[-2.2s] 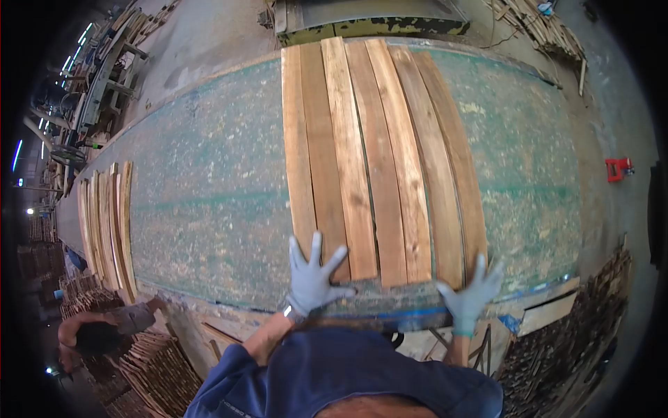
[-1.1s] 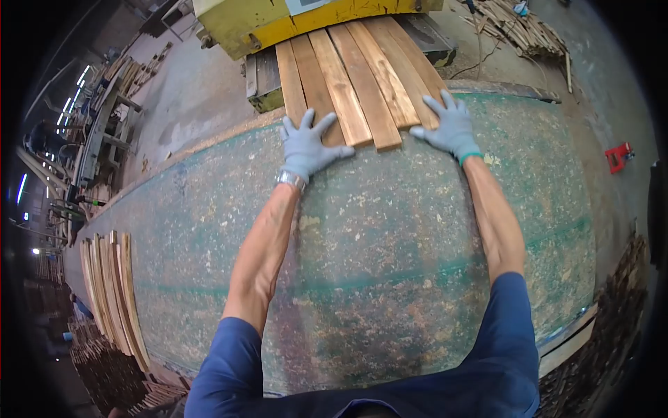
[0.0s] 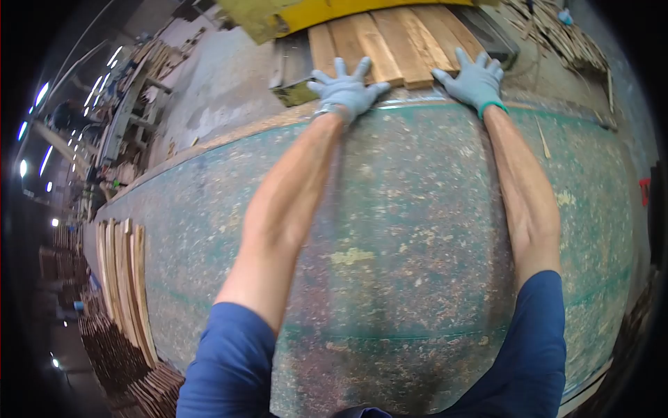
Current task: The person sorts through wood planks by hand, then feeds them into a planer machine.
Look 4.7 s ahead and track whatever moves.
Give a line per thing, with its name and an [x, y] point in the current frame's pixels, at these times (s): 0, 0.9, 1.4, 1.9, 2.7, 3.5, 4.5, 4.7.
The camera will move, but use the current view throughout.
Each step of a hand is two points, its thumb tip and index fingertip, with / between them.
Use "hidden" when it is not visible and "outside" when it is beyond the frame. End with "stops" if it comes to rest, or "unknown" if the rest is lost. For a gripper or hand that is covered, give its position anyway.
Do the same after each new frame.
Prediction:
first bunch of wood planks: [391, 37] [355, 11] [355, 11] hidden hidden hidden hidden hidden
second bunch of wood planks: [132, 287] [131, 289] [149, 294] [150, 300] [159, 297] [202, 280] [174, 295] [183, 305]
left hand: [390, 85]/[364, 59] [128, 326]/[123, 325] [134, 320]/[133, 313] [138, 316]/[132, 307] [135, 313]/[134, 309] [115, 307]/[112, 307] [146, 330]/[143, 316] [148, 335]/[147, 319]
right hand: [437, 73]/[462, 50] [404, 314]/[422, 289] [147, 371]/[132, 352] [144, 352]/[133, 327] [156, 337]/[155, 322] [198, 355]/[193, 343] [171, 354]/[164, 340] [185, 363]/[176, 351]

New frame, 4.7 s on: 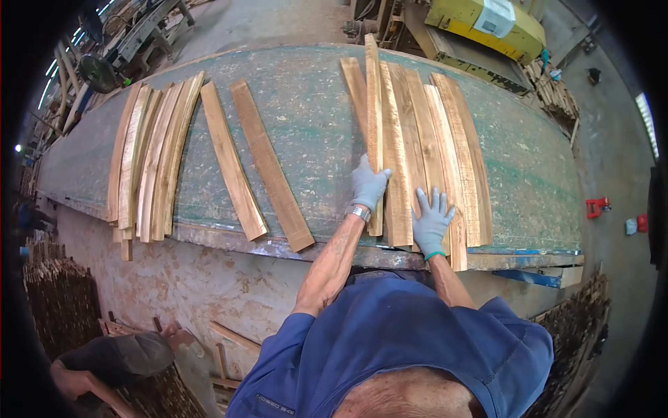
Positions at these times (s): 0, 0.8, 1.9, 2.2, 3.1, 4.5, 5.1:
second bunch of wood planks: [417, 152] [446, 170] [494, 181] [491, 174] [486, 124] [455, 54] [449, 40]
left hand: [389, 170]/[374, 158] [380, 159]/[350, 141] [492, 246]/[491, 212] [491, 258]/[491, 224] [497, 190]/[492, 160] [475, 87]/[468, 66] [472, 69]/[460, 53]
right hand: [410, 210]/[419, 189] [503, 219]/[487, 201] [519, 272]/[530, 249] [505, 249]/[517, 231] [525, 194]/[533, 176] [494, 84]/[500, 74] [483, 78]/[491, 68]

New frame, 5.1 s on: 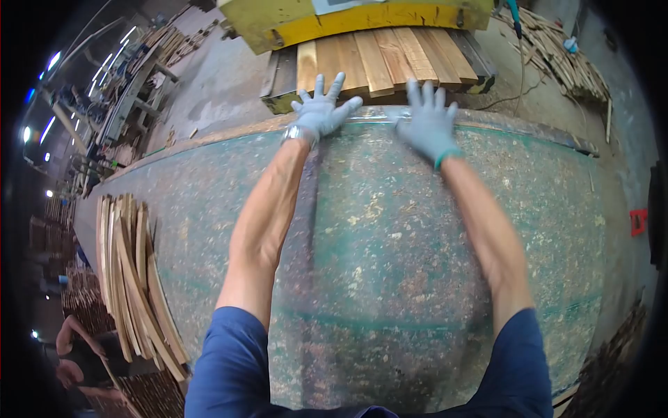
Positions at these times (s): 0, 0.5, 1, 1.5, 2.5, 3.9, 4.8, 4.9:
third bunch of wood planks: [141, 282] [148, 280] [172, 265] [171, 274] [250, 281] [246, 290] [263, 282] [271, 279]
left hand: [360, 105]/[339, 77] [153, 342]/[145, 336] [128, 301]/[122, 301] [140, 313]/[141, 305] [189, 332]/[176, 305] [212, 314]/[195, 283] [175, 303]/[175, 290] [195, 306]/[193, 291]
right hand: [392, 115]/[414, 80] [308, 327]/[312, 297] [182, 325]/[186, 305] [165, 341]/[155, 314] [245, 373]/[256, 357] [211, 399]/[219, 374] [331, 388]/[339, 377] [325, 387]/[330, 374]

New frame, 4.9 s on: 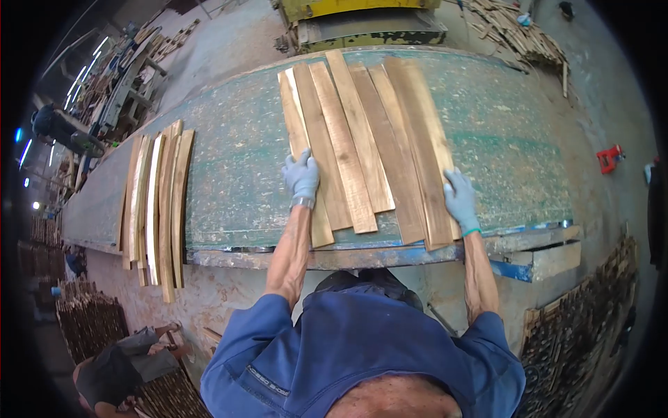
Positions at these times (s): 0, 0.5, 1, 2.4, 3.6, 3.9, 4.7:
third bunch of wood planks: [365, 146] [382, 142] [392, 143] [366, 56] [361, 47] [351, 42] [336, 32]
left hand: [310, 159]/[305, 150] [375, 199]/[359, 174] [364, 207]/[347, 177] [361, 111]/[342, 84] [359, 93]/[339, 72] [346, 81]/[326, 63] [327, 56]/[312, 43]
right hand: [446, 185]/[447, 170] [426, 219]/[445, 194] [475, 225]/[481, 206] [413, 104]/[415, 75] [405, 84]/[415, 64] [389, 70]/[400, 52] [369, 47]/[378, 32]

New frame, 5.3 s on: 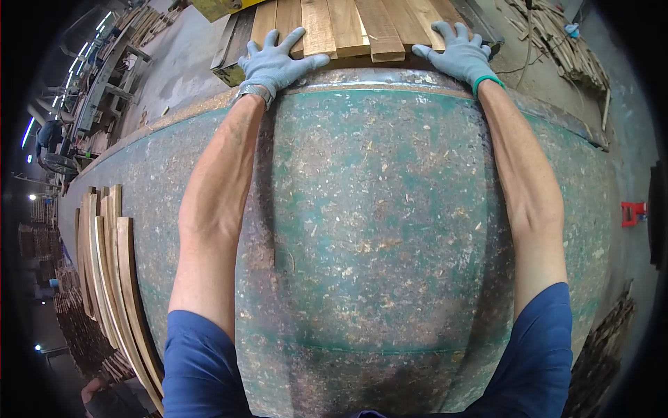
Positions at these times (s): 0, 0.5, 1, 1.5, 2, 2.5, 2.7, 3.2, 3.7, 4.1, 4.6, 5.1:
third bunch of wood planks: [350, 21] [343, 1] [343, 1] [343, 1] hidden hidden hidden hidden hidden hidden hidden hidden
fourth bunch of wood planks: [115, 293] [115, 293] [115, 293] [137, 306] [139, 311] [193, 326] [183, 317] [180, 316] [167, 339] [193, 316] [188, 324] [185, 323]
left hand: [325, 64]/[298, 32] [312, 44]/[279, 21] [221, 365]/[199, 349] [114, 324]/[113, 315] [135, 333]/[125, 309] [167, 341]/[144, 306] [138, 335]/[128, 309] [170, 353]/[140, 312] [133, 341]/[112, 318] [140, 321]/[132, 305] [173, 346]/[156, 314] [173, 346]/[157, 312]
right hand: [417, 51]/[436, 24] [399, 48]/[412, 22] [364, 321]/[376, 284] [236, 376]/[244, 357] [149, 366]/[149, 346] [219, 406]/[224, 379] [284, 393]/[290, 389] [200, 379]/[203, 357] outside [339, 411]/[365, 401] [197, 386]/[192, 370] outside/[217, 394]

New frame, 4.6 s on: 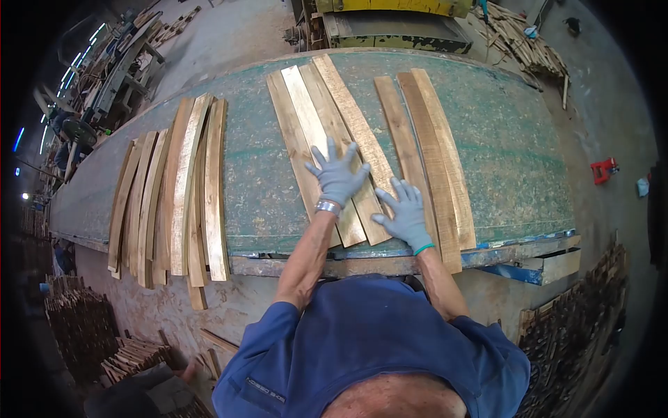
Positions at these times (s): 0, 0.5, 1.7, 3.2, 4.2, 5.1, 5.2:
fourth bunch of wood planks: [371, 157] [370, 152] [382, 141] [406, 38] [390, 29] [362, 23] [362, 23]
left hand: [366, 165]/[350, 143] [357, 173]/[340, 149] [368, 237]/[358, 193] [402, 84]/[388, 63] [378, 51]/[366, 35] [314, 73]/[305, 56] [242, 105]/[228, 95]
right hand: [373, 218]/[379, 189] [413, 225]/[405, 203] [405, 248]/[426, 218] [432, 89]/[437, 68] [404, 51]/[412, 35] [406, 90]/[400, 73] [414, 116]/[412, 99]

